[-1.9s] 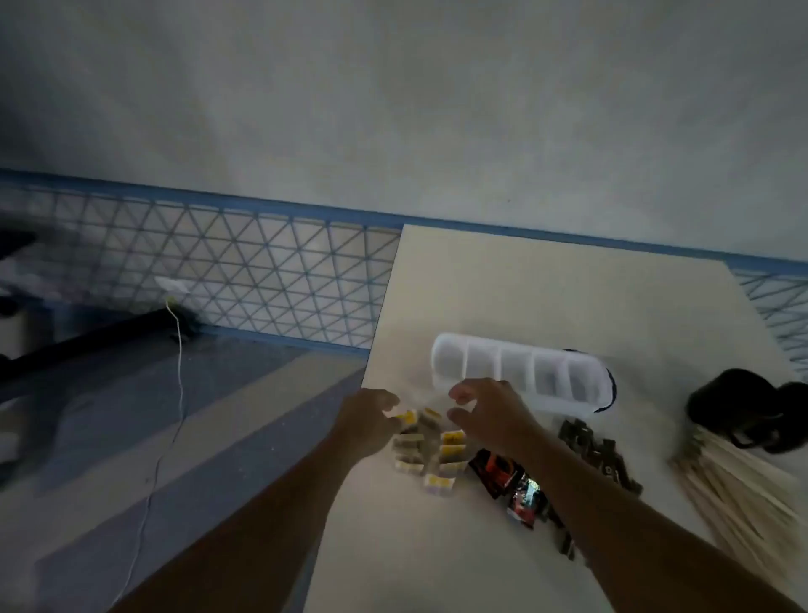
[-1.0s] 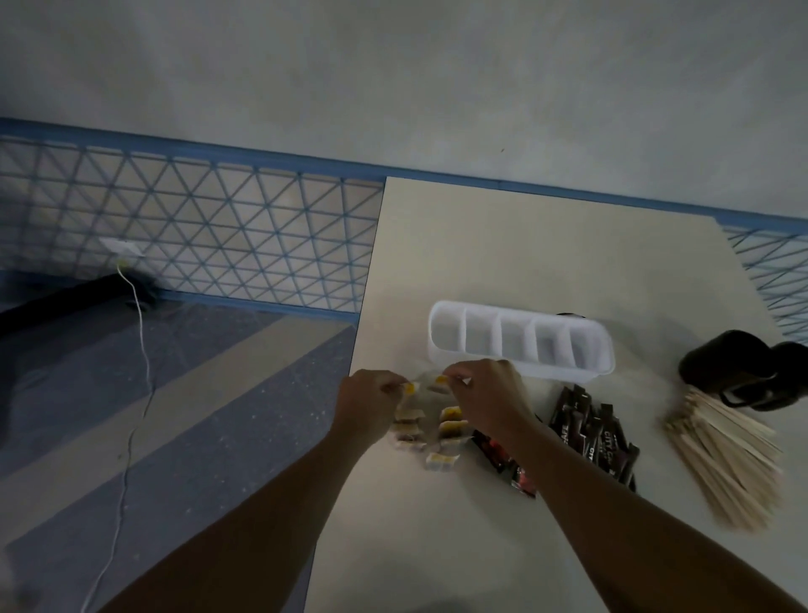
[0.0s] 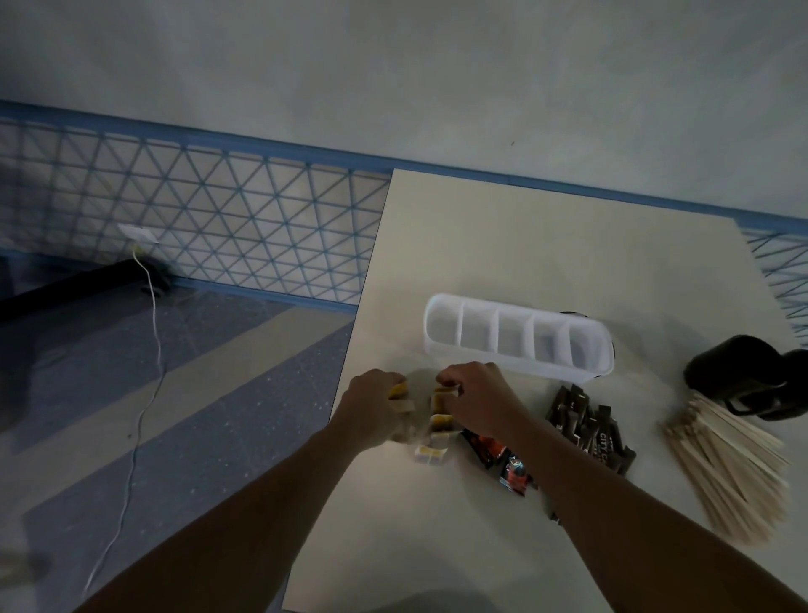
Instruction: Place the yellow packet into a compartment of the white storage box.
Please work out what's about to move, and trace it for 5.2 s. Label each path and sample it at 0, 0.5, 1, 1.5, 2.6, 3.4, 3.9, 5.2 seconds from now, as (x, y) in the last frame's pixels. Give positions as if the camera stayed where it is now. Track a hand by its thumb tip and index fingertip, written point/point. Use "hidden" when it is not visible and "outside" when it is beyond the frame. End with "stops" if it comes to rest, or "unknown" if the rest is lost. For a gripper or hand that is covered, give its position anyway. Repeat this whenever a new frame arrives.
small bunch of yellow packets: (399, 393) (400, 393) (410, 345) (455, 310) (453, 319) (445, 317) stops
small bunch of yellow packets: (443, 394) (441, 393) (454, 362) (483, 320) (471, 323) stops
left hand: (418, 421)/(404, 410) (404, 383)/(402, 385) (411, 337)/(410, 335) (454, 301)/(454, 297) (439, 306)/(454, 309) (428, 336)/(425, 330) (403, 398)/(404, 395) (406, 399)/(402, 402)
right hand: (444, 396)/(438, 380) (451, 397)/(441, 402) (463, 360)/(449, 364) (489, 316)/(480, 317) (483, 316)/(475, 315) (467, 342)/(461, 339) (443, 413)/(432, 403) (440, 420)/(434, 408)

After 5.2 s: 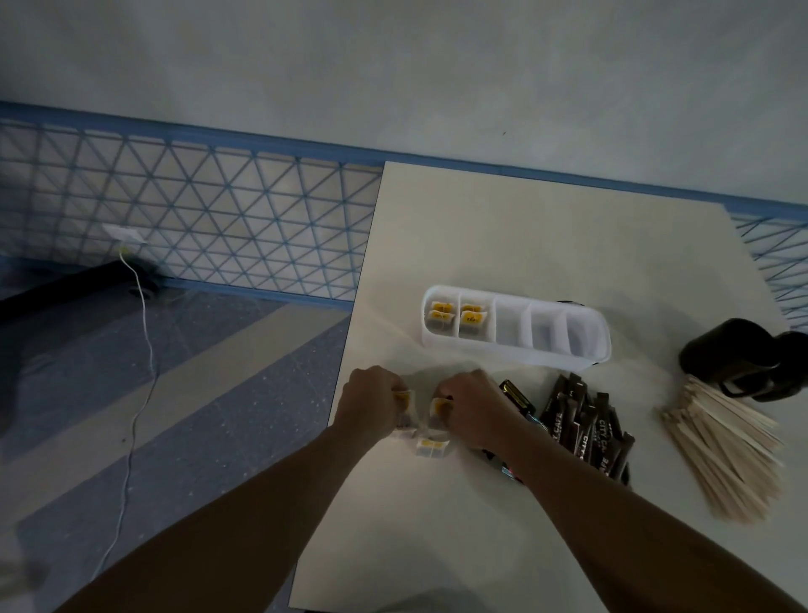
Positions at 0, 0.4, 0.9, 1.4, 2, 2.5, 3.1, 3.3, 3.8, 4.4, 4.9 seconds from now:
small bunch of yellow packets: (403, 402) (417, 361) (444, 308) (450, 315) (448, 324) stops
small bunch of yellow packets: (439, 409) (458, 372) (483, 315) (473, 321) (470, 327) (473, 321) (474, 331) stops
yellow packet: (404, 432) (404, 432) (404, 432) (404, 432) (404, 432) (404, 432) (404, 432) (404, 432) (401, 426) (422, 362) (448, 308)
yellow packet: (433, 446) (433, 446) (433, 446) (433, 446) (433, 446) (433, 446) (433, 446) (433, 446) (424, 440) (452, 387) (496, 316)
left hand: (406, 393)/(402, 395) (423, 353)/(419, 354) (445, 303)/(451, 300) (434, 307)/(445, 312) (433, 307)/(443, 309) (451, 311)/(451, 298) (430, 361)/(419, 349) (422, 377)/(401, 391) (408, 433)/(408, 414) (427, 357)/(427, 357) (449, 305)/(454, 305)
right hand: (441, 412)/(435, 400) (458, 362)/(450, 365) (485, 307)/(477, 310) (478, 313)/(470, 313) (481, 321)/(476, 319) (485, 320)/(479, 315) (458, 369)/(456, 356) (439, 420)/(433, 398) (428, 439)/(424, 427) (448, 386)/(448, 379) (497, 310)/(492, 314)

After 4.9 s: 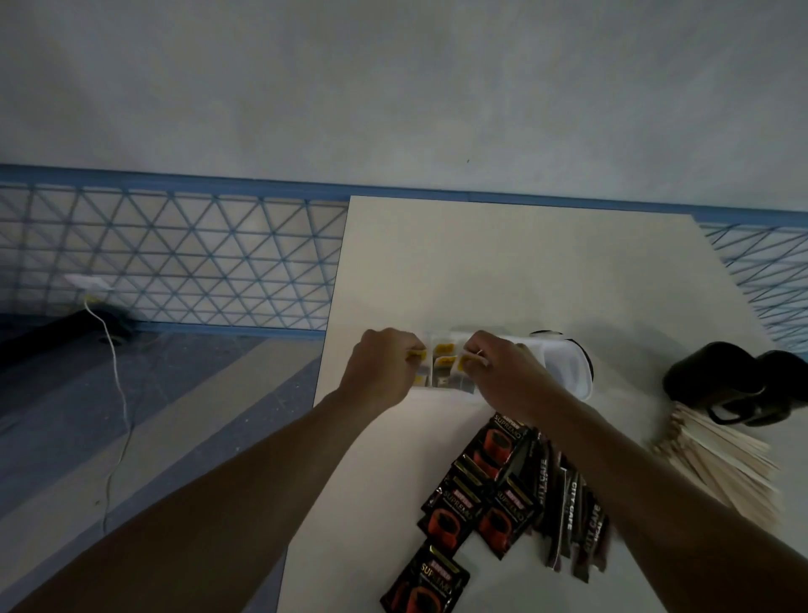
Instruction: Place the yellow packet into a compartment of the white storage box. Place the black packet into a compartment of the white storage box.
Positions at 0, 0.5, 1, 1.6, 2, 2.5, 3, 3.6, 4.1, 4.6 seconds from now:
yellow packet: (468, 364) (460, 361) (447, 366) (449, 365) (447, 365) (445, 366) (451, 370) stops
left hand: (417, 355)/(424, 353) (413, 368)/(432, 359) (413, 363)/(425, 359) (409, 360)/(425, 354) (402, 362)/(420, 362) (410, 358)/(420, 354) (407, 344)/(412, 342) (426, 495)/(414, 485) (439, 612)/(426, 549) (431, 587)/(434, 546)
right hand: (468, 358)/(463, 362) (464, 353)/(457, 355) (452, 374)/(446, 368) (462, 359)/(454, 352) (462, 372)/(458, 369) (448, 374)/(452, 364) (469, 361)/(462, 355) (476, 455)/(466, 450) (463, 556)/(458, 548) (442, 590)/(453, 556)

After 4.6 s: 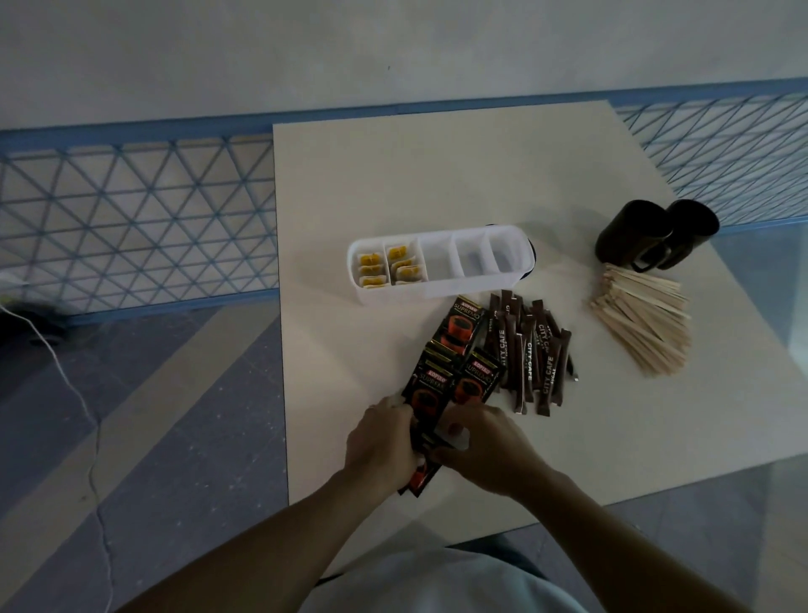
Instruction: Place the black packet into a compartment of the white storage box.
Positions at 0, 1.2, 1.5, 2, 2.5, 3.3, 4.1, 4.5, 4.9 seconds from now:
bunch of black coffee packets: (424, 458) (439, 375) (433, 371) (448, 350) (445, 329) (456, 254) (436, 252) (441, 262) (440, 262)
left hand: (421, 450)/(418, 419) (430, 383)/(430, 372) (428, 376)/(430, 371) (434, 347)/(441, 345) (451, 332)/(460, 313) (452, 265)/(457, 242) (427, 291)/(403, 233) stops
right hand: (431, 448)/(436, 423) (457, 381)/(475, 334) (497, 364)/(491, 365) (464, 347)/(462, 333) (456, 306)/(441, 279) (470, 264)/(466, 252) (460, 243)/(448, 237) (457, 253)/(444, 242) (450, 250)/(432, 247)

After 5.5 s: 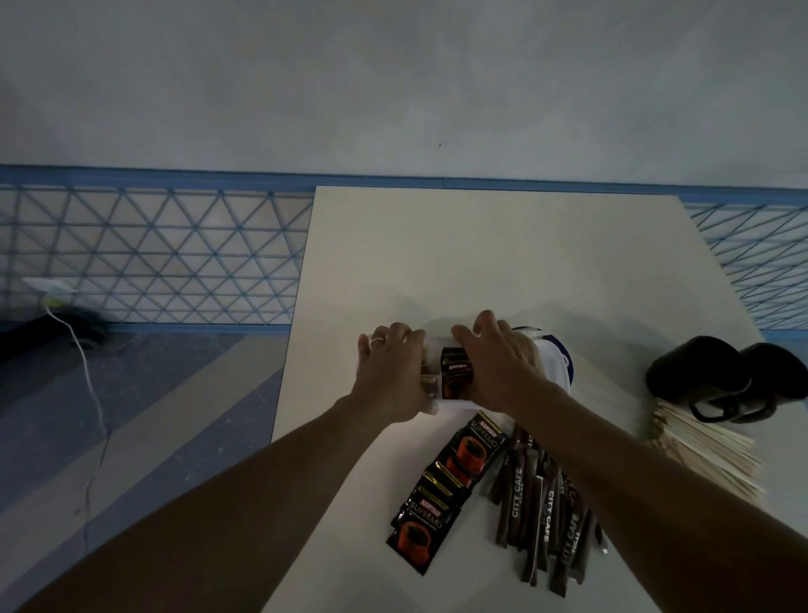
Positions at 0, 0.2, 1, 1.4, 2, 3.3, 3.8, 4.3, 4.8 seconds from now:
bunch of black coffee packets: (456, 373) (453, 368) (456, 355) stops
bunch of black coffee packets: (422, 527) (422, 527) (422, 527) (422, 527) (428, 506) (422, 456) (452, 415) (462, 358) (457, 363)
left hand: (443, 407)/(423, 333) (442, 406)/(422, 334) (441, 406)/(422, 329) (441, 384)/(434, 349) (418, 550)/(394, 485) (402, 489)/(412, 475) (441, 445)/(439, 433) (449, 385)/(420, 323) (454, 380)/(420, 330)
right hand: (455, 389)/(457, 326) (455, 378)/(459, 333) (457, 368)/(465, 326) (481, 378)/(493, 336) (434, 502)/(447, 461) (431, 478)/(429, 443) (460, 429)/(460, 398) (483, 360)/(469, 331) (476, 363)/(460, 343)

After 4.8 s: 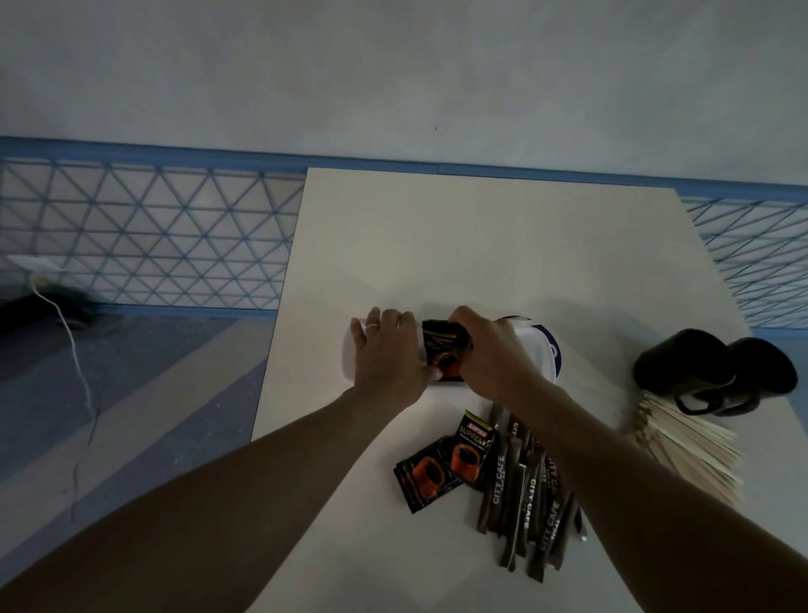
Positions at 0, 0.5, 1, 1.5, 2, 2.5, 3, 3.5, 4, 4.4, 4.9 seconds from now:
bunch of black coffee packets: (444, 350) (447, 352) (438, 351) (439, 347) (444, 369) stops
bunch of black coffee packets: (470, 450) (470, 450) (470, 450) (470, 450) (470, 450) (467, 456) (442, 457) (433, 464) (427, 446) (432, 416) (436, 396)
black coffee packet: (427, 475) (427, 475) (427, 475) (427, 475) (427, 475) (439, 465) (429, 487) (433, 498) stops
left hand: (441, 367)/(409, 316) (446, 362)/(412, 314) (437, 398)/(408, 318) (437, 398)/(409, 318) (450, 362)/(447, 351) (436, 478)/(420, 433) (430, 476)/(414, 453) (416, 481)/(414, 458) (420, 468)/(419, 436) (425, 426)/(429, 410) (427, 413)/(444, 391)
right hand: (463, 350)/(448, 330) (453, 352)/(452, 322) (442, 371)/(446, 320) (441, 367)/(447, 318) (475, 361)/(480, 353) (462, 446)/(460, 391) (471, 445)/(460, 411) (451, 455)/(443, 428) (432, 438)/(441, 421) (449, 385)/(436, 372) (452, 394)/(447, 371)

